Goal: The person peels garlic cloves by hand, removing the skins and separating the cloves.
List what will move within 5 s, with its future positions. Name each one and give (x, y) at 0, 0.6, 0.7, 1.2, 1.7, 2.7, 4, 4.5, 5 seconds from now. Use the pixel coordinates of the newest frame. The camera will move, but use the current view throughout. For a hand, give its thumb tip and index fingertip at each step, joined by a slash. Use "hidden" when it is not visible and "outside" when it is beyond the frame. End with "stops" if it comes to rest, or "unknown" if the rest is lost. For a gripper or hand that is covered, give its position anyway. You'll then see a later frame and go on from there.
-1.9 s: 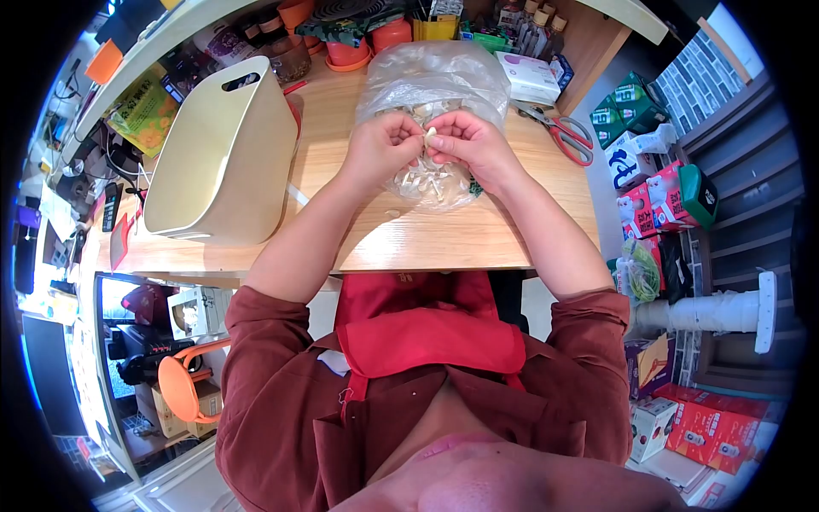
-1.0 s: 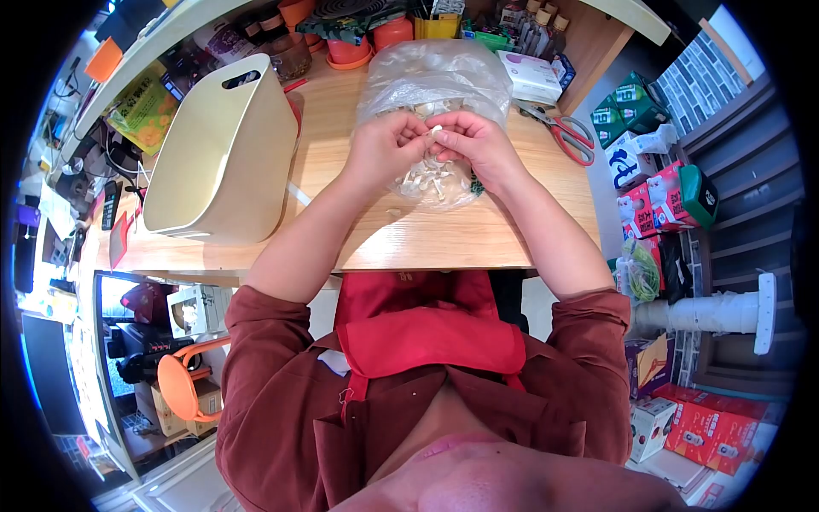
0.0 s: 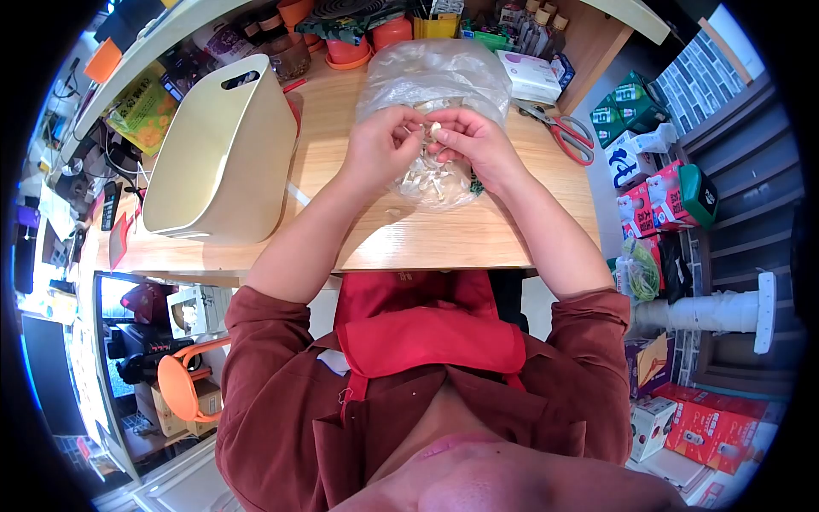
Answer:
garlic clove: (435, 129) (431, 135) (431, 135) (432, 131) (426, 133) (434, 127) hidden (422, 171) (211, 126)
left hand: (421, 133)/(421, 120) (422, 137)/(421, 130) (421, 136)/(419, 132) (406, 127)/(414, 120) (422, 134)/(420, 136) (414, 131)/(418, 135) (406, 134)/(422, 120) (420, 163)/(435, 134) (422, 141)/(435, 123)
right hand: (439, 131)/(429, 120) (435, 139)/(435, 129) (434, 141)/(434, 130) (436, 135)/(432, 128) (434, 139)/(431, 130) (440, 129)/(435, 122) (419, 180)/(412, 177) (424, 186)/(405, 180) (213, 131)/(199, 123)

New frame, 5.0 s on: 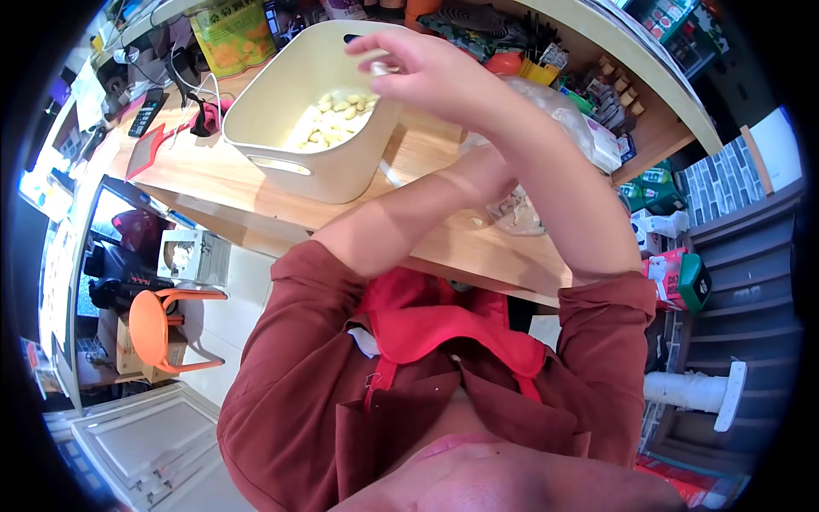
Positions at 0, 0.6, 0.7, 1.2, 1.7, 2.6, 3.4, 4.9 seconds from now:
clear plastic bag: (548, 125) (548, 125) (548, 125) (548, 125) (548, 125) (533, 131) (544, 140) (555, 150)
pile of garlic skins: (517, 209) (517, 209) (517, 209) (517, 209) (517, 209) (517, 206) (528, 167) (551, 176)
left hand: (532, 172)/(544, 161) (520, 164)/(530, 162) (521, 164)/(531, 162) (523, 156)/(535, 152) (521, 160)/(537, 158) (534, 166)/(553, 159) (511, 142)/(528, 132) (496, 180)/(499, 175)
right hand: (381, 74)/(365, 59) (459, 243)/(450, 231) (461, 246)/(453, 236) (493, 230)/(488, 222) (481, 234)/(475, 225) (520, 177)/(517, 166) (508, 136)/(508, 125) (568, 190)/(557, 170)

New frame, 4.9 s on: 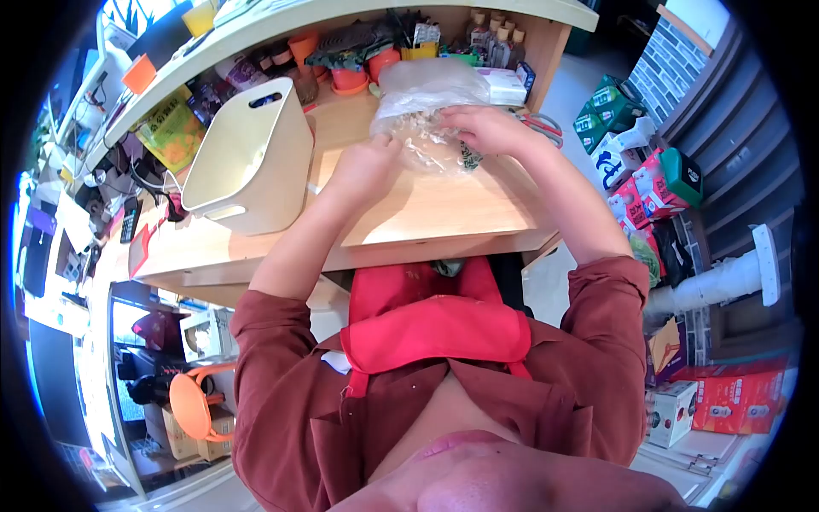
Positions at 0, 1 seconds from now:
pile of garlic skins: (427, 128) (454, 126)
left hand: (390, 156)/(391, 151) (378, 181)/(383, 169)
right hand: (463, 134)/(444, 123) (505, 173)/(494, 160)

